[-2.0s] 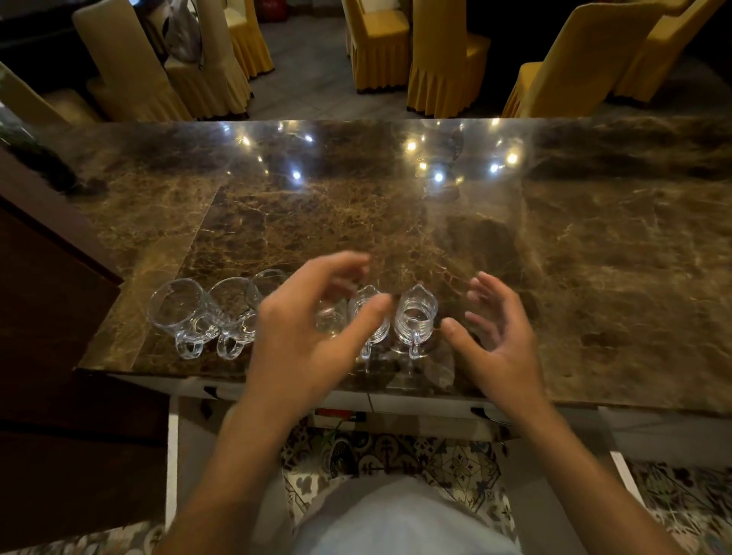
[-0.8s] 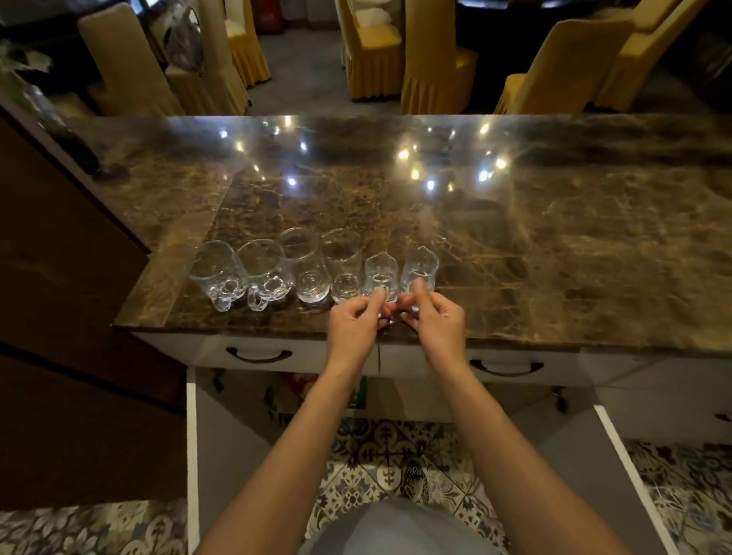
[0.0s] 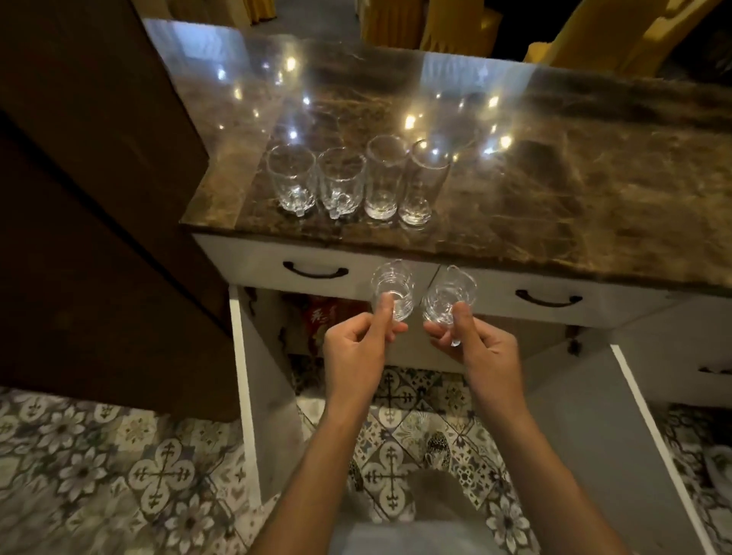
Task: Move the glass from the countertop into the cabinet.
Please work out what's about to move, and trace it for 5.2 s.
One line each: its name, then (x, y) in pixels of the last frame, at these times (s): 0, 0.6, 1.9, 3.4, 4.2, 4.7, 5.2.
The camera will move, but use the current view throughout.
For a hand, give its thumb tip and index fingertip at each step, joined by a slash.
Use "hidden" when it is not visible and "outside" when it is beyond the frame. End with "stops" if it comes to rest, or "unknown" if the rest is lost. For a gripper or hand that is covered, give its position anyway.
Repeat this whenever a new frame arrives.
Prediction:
small glass pitcher with spout: (392, 289) (363, 364) (385, 351) (466, 342) (472, 338) (472, 340) (471, 344)
small glass pitcher with spout: (450, 296) (410, 360) (404, 352) (481, 344) (486, 341) (484, 342) (481, 349)
left hand: (389, 292)/(402, 336) (363, 369)/(382, 398) (384, 347)/(391, 359) (468, 342)/(469, 354) (472, 347)/(469, 345) (470, 350)/(469, 344) (443, 351)/(432, 335)
right hand: (461, 305)/(438, 342) (412, 356)/(411, 386) (400, 344)/(402, 350) (484, 345)/(474, 347) (487, 348)/(485, 347) (481, 345)/(478, 348) (449, 346)/(465, 339)

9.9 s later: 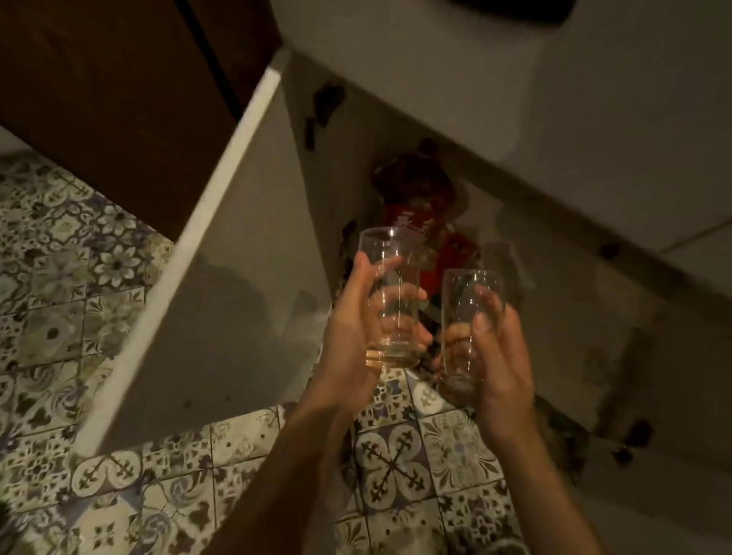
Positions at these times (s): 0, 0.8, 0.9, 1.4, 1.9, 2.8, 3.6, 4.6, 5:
tall clear drinking glass: (391, 298) (491, 292) (516, 298) (573, 327) (574, 342) (577, 345) hidden hidden hidden
tall clear drinking glass: (468, 334) (527, 324) (549, 327) (600, 346) (599, 355) (599, 360) hidden hidden hidden
left hand: (369, 258)/(407, 264) (495, 282)/(499, 276) (527, 292)/(524, 280) (583, 336)/(583, 310) (584, 356)/(581, 327) (579, 360)/(580, 330) (550, 343)/(537, 321) unknown
right hand: (474, 318)/(472, 283) (515, 318)/(536, 307) (544, 322)/(560, 312) (594, 341)/(619, 328) (588, 357)/(612, 340) (587, 366)/(609, 347) (548, 335)/(564, 324) unknown

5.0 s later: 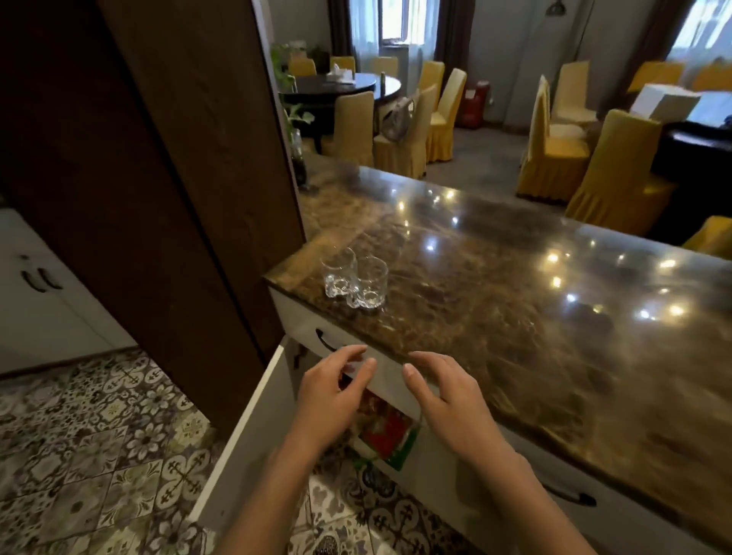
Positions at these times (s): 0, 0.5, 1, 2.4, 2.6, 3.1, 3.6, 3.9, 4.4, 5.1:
clear glass mug with handle: (337, 272) (337, 272) (338, 265) (404, 339) (429, 389) (400, 460) (398, 464) (416, 465) (445, 461) (453, 465)
clear glass mug with handle: (368, 283) (368, 283) (370, 278) (461, 359) (495, 415) (444, 485) (433, 477) (447, 472) (463, 477) (471, 479)
left hand: (374, 359)/(370, 345) (315, 279)/(320, 278) (333, 280)/(341, 285) (401, 345)/(410, 377) (425, 402)/(435, 437) (396, 470)/(402, 497) (397, 478)/(391, 497) (415, 472)/(417, 488) (447, 465)/(445, 475) (453, 470)/(451, 480)
right hand: (407, 365)/(406, 350) (347, 292)/(353, 286) (357, 286)/(342, 286) (471, 365)/(441, 402) (503, 429)/(476, 472) (446, 495)/(432, 528) (433, 488)/(425, 497) (446, 478)/(435, 488) (463, 480)/(455, 490) (474, 486)/(463, 488)

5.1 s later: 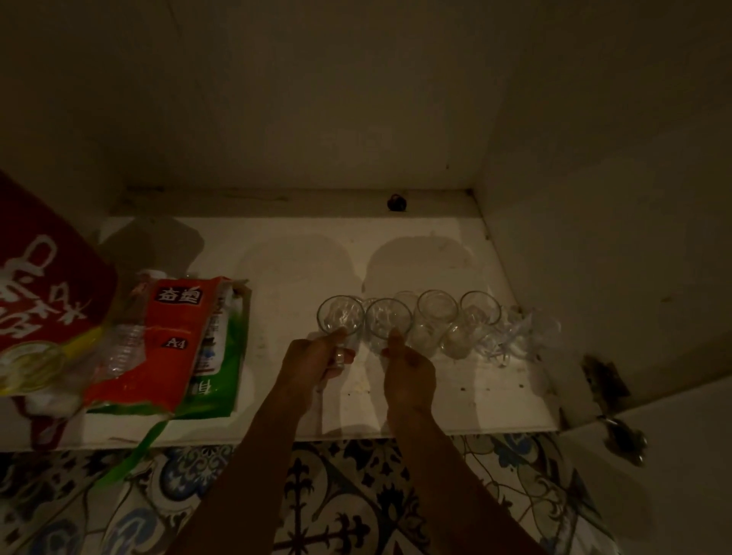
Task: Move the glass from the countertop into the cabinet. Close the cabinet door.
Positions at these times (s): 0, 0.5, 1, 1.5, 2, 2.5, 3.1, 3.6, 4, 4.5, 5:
left hand: (345, 329)/(350, 351) (345, 330)/(349, 351) (345, 331)/(344, 359) (337, 377)/(316, 373) unknown
right hand: (400, 329)/(381, 349) (401, 326)/(380, 345) (396, 329)/(381, 352) (363, 418)/(407, 393) unknown

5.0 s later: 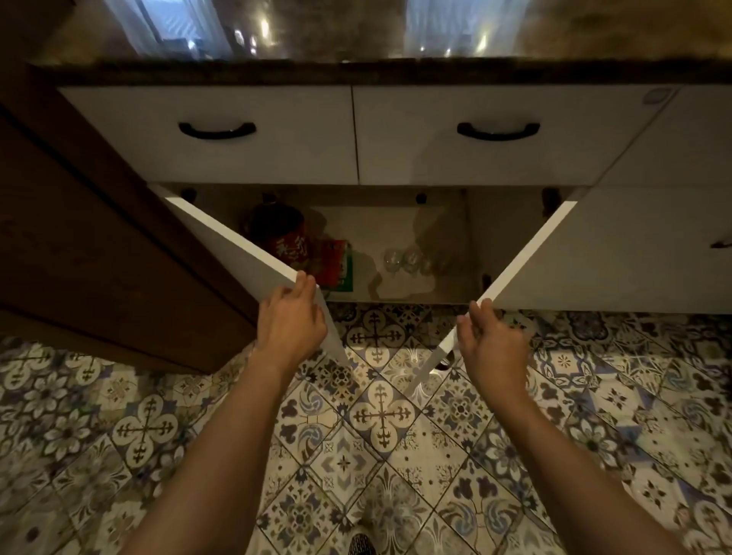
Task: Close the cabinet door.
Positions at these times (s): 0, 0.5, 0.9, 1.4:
white cabinet door with black handle: (263, 275) (266, 263) (282, 246) (277, 232)
white cabinet door with black handle: (498, 292) (463, 266) (445, 228) (444, 211)
left hand: (318, 306)/(312, 280) (333, 259)/(324, 257) (352, 221)/(320, 236) (313, 196)/(329, 216)
right hand: (464, 314)/(475, 303) (413, 262)/(441, 280) (388, 215)/(401, 232) (419, 196)/(401, 223)

